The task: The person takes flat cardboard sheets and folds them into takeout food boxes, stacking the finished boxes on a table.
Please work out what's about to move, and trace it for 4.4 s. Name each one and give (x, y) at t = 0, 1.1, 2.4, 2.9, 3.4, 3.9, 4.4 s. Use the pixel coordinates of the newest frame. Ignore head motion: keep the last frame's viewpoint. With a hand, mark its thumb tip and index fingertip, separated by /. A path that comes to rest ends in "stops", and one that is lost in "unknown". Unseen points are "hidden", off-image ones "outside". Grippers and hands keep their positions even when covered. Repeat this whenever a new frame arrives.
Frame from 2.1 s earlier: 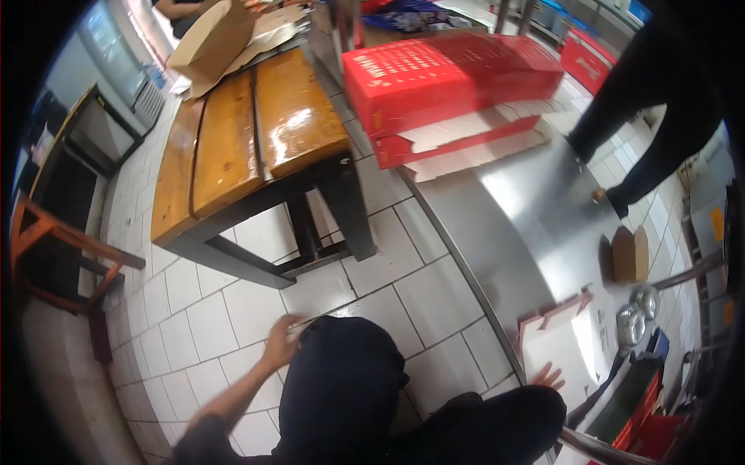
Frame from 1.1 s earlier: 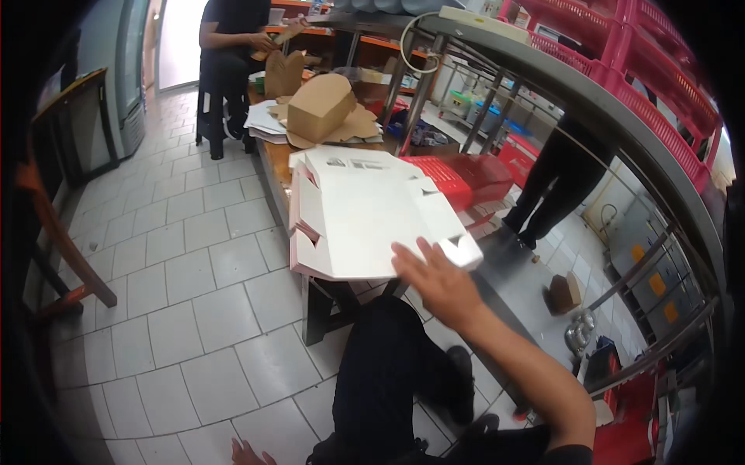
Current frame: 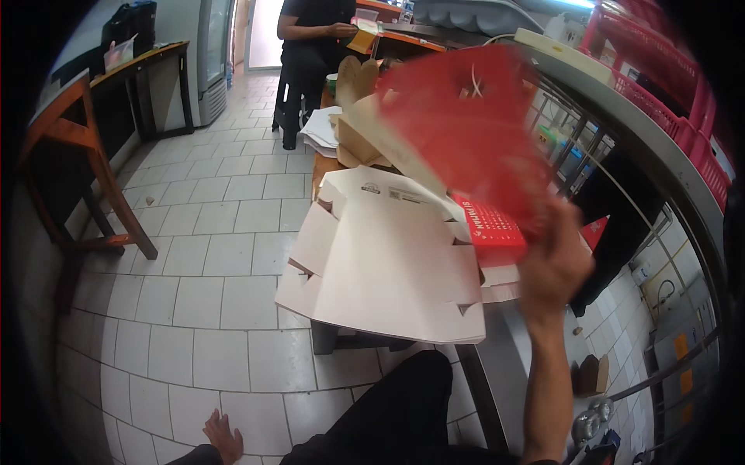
red and white takeout box: (460, 134) (527, 354) (522, 442) (535, 437) (527, 438) (523, 455) (525, 430)
left hand: (239, 435)/(222, 417) (502, 374)/(507, 379) (540, 446)/(543, 442) (531, 423)/(534, 415) (515, 440)/(516, 433) (528, 426)/(541, 427) (527, 413)/(530, 409)
right hand: (546, 216)/(540, 199) (523, 439)/(564, 430) outside/(546, 453) outside/(553, 464) outside/(513, 456) (519, 454)/(533, 460) (483, 464)/(505, 445)

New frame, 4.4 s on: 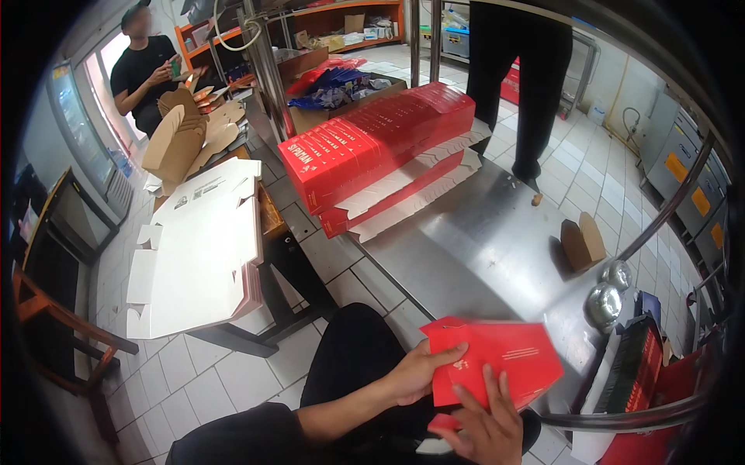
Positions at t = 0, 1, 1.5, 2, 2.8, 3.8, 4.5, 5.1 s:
red and white takeout box: (489, 363) (451, 334) (504, 356) (502, 358) (473, 373) (468, 269) stops
red and white takeout box: hidden hidden hidden hidden hidden (200, 242) (421, 253) (493, 420)
left hand: (464, 348)/(473, 338) (458, 334)/(465, 326) (461, 379)/(461, 382) (465, 377)/(459, 379) (458, 401)/(483, 371) (188, 334)/(192, 261) (382, 414)/(394, 408) (490, 427)/(497, 415)
right hand: (430, 430)/(451, 399) (449, 441)/(457, 413) (514, 401)/(520, 380) (489, 399)/(494, 381) (483, 392)/(486, 376) (493, 285)/(511, 279) (401, 460)/(473, 390) (498, 455)/(516, 435)

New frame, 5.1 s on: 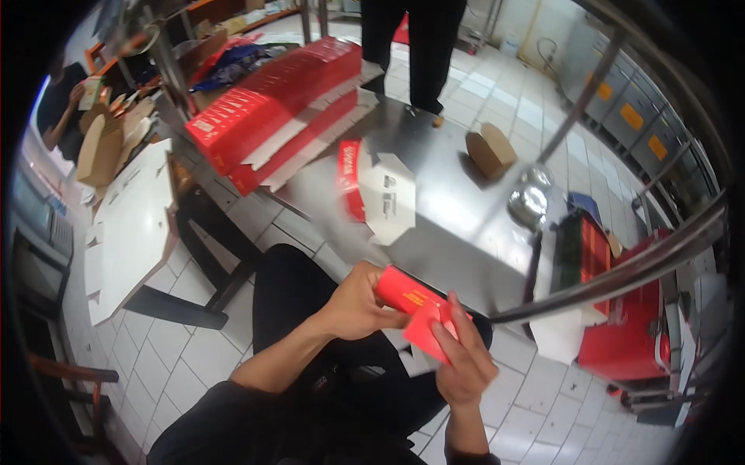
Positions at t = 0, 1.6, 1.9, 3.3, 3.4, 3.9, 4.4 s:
red and white takeout box: (413, 308) (457, 296) (436, 351) (424, 305) (416, 290) (442, 289) (455, 281)
left hand: (414, 317)/(417, 303) (420, 314)/(412, 311) (391, 302)/(422, 302) (441, 321)/(448, 304) (437, 313)/(441, 293) (405, 311)/(418, 290) (411, 304)/(408, 303)
right hand: (432, 345)/(444, 321) (440, 346)/(448, 325) (480, 343)/(504, 327) (434, 352)/(451, 321) (433, 337)/(455, 310) (479, 336)/(476, 312) (444, 322)/(434, 312)

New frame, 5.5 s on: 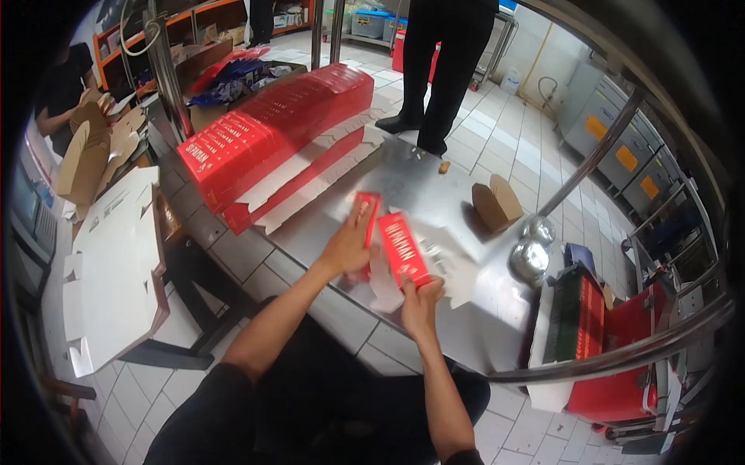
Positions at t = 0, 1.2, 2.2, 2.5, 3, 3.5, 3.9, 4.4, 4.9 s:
red and white takeout box: (363, 230) (392, 244) (391, 263) (393, 260) (407, 258) stops
red and white takeout box: (417, 253) (417, 248) (412, 279) (414, 276) (432, 267) stops
red and white takeout box: hidden hidden hidden hidden hidden (106, 263) hidden (375, 334) (388, 381)
left hand: (380, 251)/(374, 205) (393, 291)/(402, 232) (409, 221)/(408, 208) (410, 219)/(409, 205) (149, 354)/(108, 281) (90, 301)/(85, 305) (49, 326)/(43, 329) (352, 382)/(356, 342) (378, 386)/(374, 357)
right hand: (405, 278)/(421, 279) (409, 283)/(409, 257) (424, 226)/(421, 204) (419, 221)/(420, 200) (477, 253)/(482, 240) (474, 257)/(476, 241) (438, 293)/(449, 258) (391, 427)/(377, 427) (426, 431)/(422, 397)

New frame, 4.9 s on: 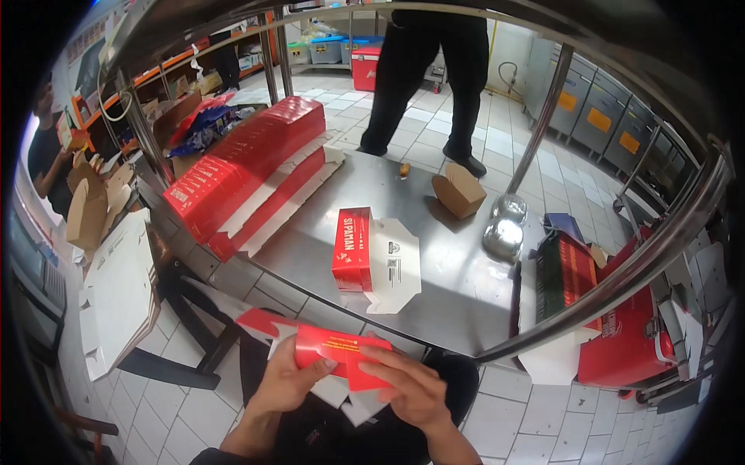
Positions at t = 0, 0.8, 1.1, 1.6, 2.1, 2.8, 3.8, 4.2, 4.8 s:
red and white takeout box: (335, 355) (436, 316) (389, 325) (393, 321) (374, 370) (367, 329) (383, 360) (382, 342) (434, 336)
left hand: (331, 362)/(328, 338) (319, 349)/(336, 331) (311, 345)/(308, 318) (326, 344)/(323, 334) (306, 367)/(307, 328) (324, 328)/(317, 305) (392, 366)/(397, 351) (383, 354)/(386, 333) (383, 360)/(378, 365)
right hand: (372, 400)/(369, 368) (444, 403)/(440, 391) (423, 394)/(423, 376) (397, 382)/(388, 376) (401, 369)/(413, 358) (367, 429)/(377, 408) (402, 393)/(415, 364) (391, 434)/(386, 403) (417, 372)/(424, 350)

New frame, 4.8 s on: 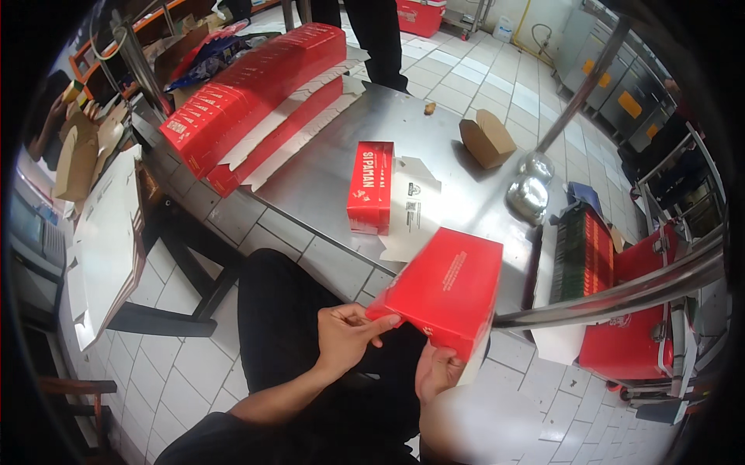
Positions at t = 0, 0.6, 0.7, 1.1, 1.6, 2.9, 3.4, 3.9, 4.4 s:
red and white takeout box: (380, 192) (380, 192) (380, 192) (365, 188) (374, 193) (379, 208) (386, 195) stops
red and white takeout box: (445, 293) (423, 299) (426, 252) (445, 207) (411, 194) (409, 225) (425, 215) stops
flat red and white cardboard sheet: hidden hidden hidden hidden hidden hidden hidden (91, 241) (99, 219)
left hand: (393, 320)/(387, 324) (401, 356)/(395, 286) (371, 341)/(376, 270) (374, 202)/(365, 158) (388, 208)/(386, 166) (397, 169)/(400, 154) (166, 241)/(140, 188) (89, 296)/(88, 271) (89, 281)/(79, 289)
right hand: (430, 336)/(439, 312) (437, 342)/(454, 306) (451, 348)/(470, 291) (431, 231)/(441, 229) (405, 224)/(402, 198) (410, 170)/(409, 148) (473, 192)/(477, 177) (460, 191)/(463, 178) (441, 189)/(440, 171)

